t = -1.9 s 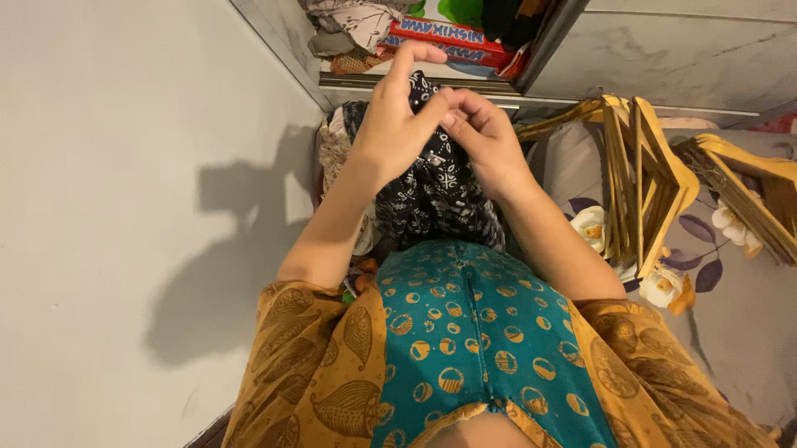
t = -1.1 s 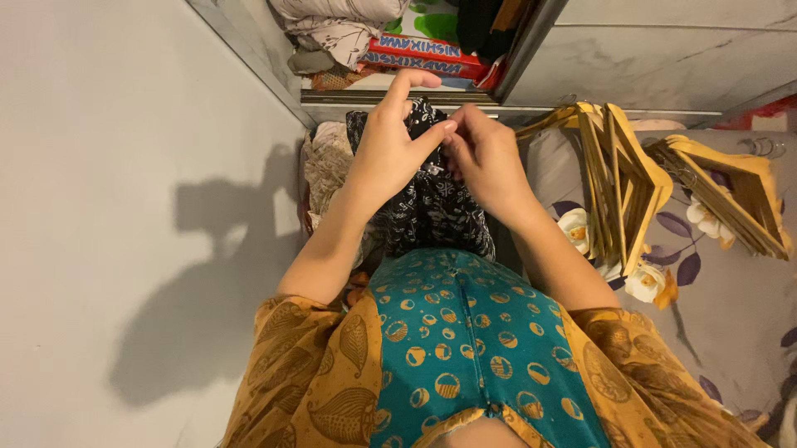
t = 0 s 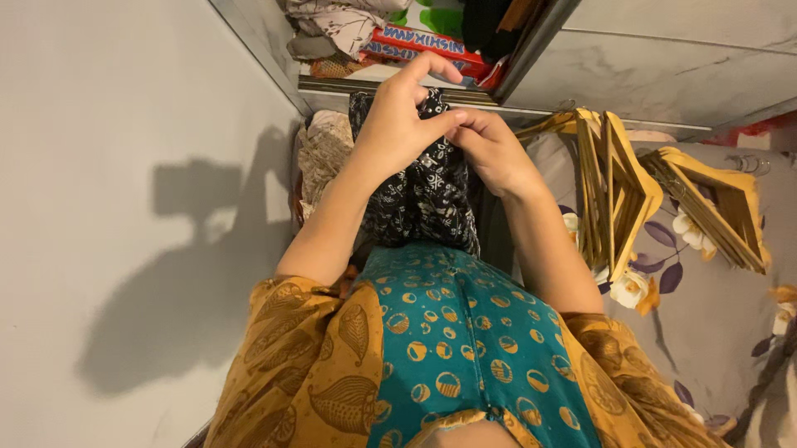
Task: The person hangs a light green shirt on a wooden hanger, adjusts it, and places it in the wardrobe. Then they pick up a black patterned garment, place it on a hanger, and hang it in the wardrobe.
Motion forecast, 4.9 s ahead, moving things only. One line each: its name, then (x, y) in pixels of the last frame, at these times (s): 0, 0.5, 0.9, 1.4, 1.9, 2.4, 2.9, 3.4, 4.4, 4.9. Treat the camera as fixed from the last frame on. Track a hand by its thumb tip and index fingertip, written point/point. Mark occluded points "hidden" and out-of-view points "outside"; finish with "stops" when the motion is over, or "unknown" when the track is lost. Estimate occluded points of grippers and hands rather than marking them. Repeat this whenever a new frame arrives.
black floral patterned garment: (421, 189) (429, 181) (431, 193) (436, 201) (435, 200) (436, 197) (437, 195) (443, 188) (436, 136) (459, 167)
light wooden hanger: hidden hidden hidden hidden (451, 140) (482, 148) (473, 137) (465, 127) (483, 77) (476, 89)
left hand: (460, 118)/(452, 83) (451, 124)/(433, 100) (438, 158)/(432, 141) (463, 169)/(437, 149) (445, 160)/(418, 156) (442, 177)/(422, 151) (434, 151)/(424, 154) (424, 155)/(411, 154) (442, 180)/(438, 172) (415, 102)/(396, 73)
right hand: (449, 127)/(440, 132) (470, 116)/(473, 131) (461, 142)/(466, 157) (467, 142)/(474, 153) (462, 155)/(468, 166) (463, 149)/(468, 157) (456, 151)/(458, 157) (467, 132)/(474, 136) (495, 94)/(504, 99) (513, 78)/(533, 86)

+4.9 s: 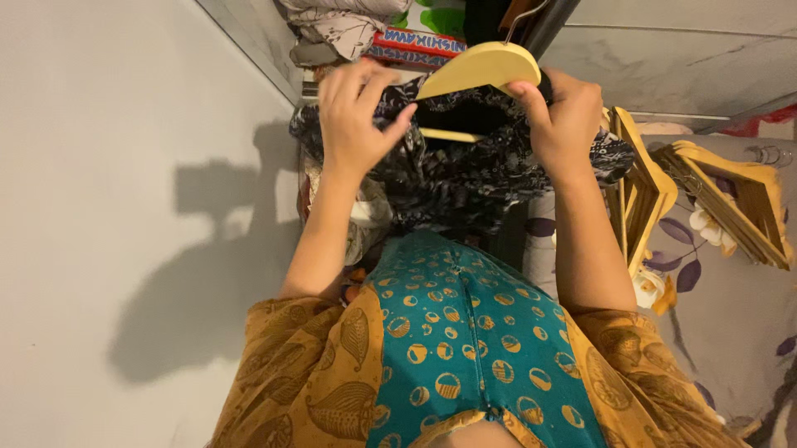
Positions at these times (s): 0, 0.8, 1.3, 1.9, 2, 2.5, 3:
black floral patterned garment: (458, 168) (456, 177) (439, 166) (436, 169) (428, 164) (415, 167) (416, 171)
light wooden hanger: (473, 90) (465, 96) (443, 82) (431, 87) (413, 80) (401, 86) (411, 89)
left hand: (412, 104)/(392, 77) (426, 113)/(416, 80) (401, 98)/(389, 71) (404, 91)/(383, 76) (390, 86)/(367, 73) (378, 87)/(346, 64) (388, 91)/(351, 72)
right hand: (511, 77)/(532, 84) (505, 76)/(521, 84) (495, 99)/(510, 69) (487, 102)/(514, 79) (501, 99)/(528, 78) (506, 114)/(541, 109) (498, 113)/(530, 107)

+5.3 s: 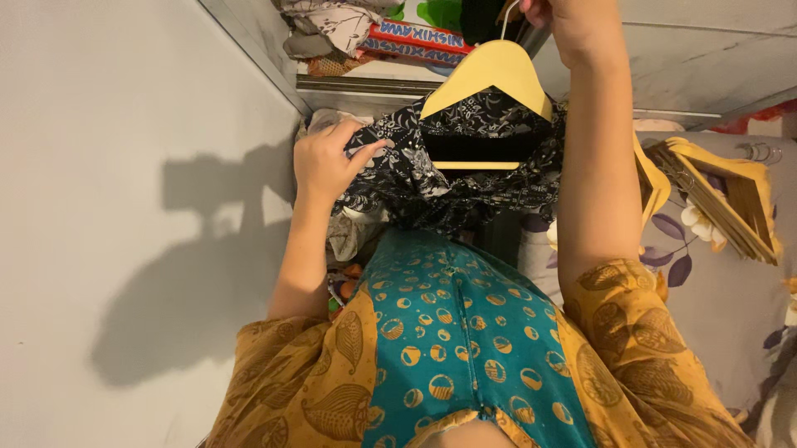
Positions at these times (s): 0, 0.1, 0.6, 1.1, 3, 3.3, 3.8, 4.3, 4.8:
black floral patterned garment: (455, 178) (456, 178) (461, 174) (460, 179) (459, 112) (473, 134) (460, 139) (455, 141) (466, 146)
light wooden hanger: (487, 100) (487, 101) (476, 89) (468, 101) (450, 71) (452, 62) (438, 69) (438, 56) (491, 40)
left hand: (386, 143)/(364, 130) (387, 143)/(363, 132) (382, 140)/(361, 129) (440, 114)/(419, 85) (412, 2)/(403, 3) (400, 60)/(407, 71) (389, 73)/(397, 93) (370, 69)/(389, 77) (403, 79)/(374, 66)
right hand: outside outside (495, 53)/(515, 62) (488, 66)/(504, 86) (514, 92)/(510, 88) (524, 146)/(506, 124) (489, 122)/(512, 115) (517, 93)/(525, 23) (549, 49)/(589, 51)

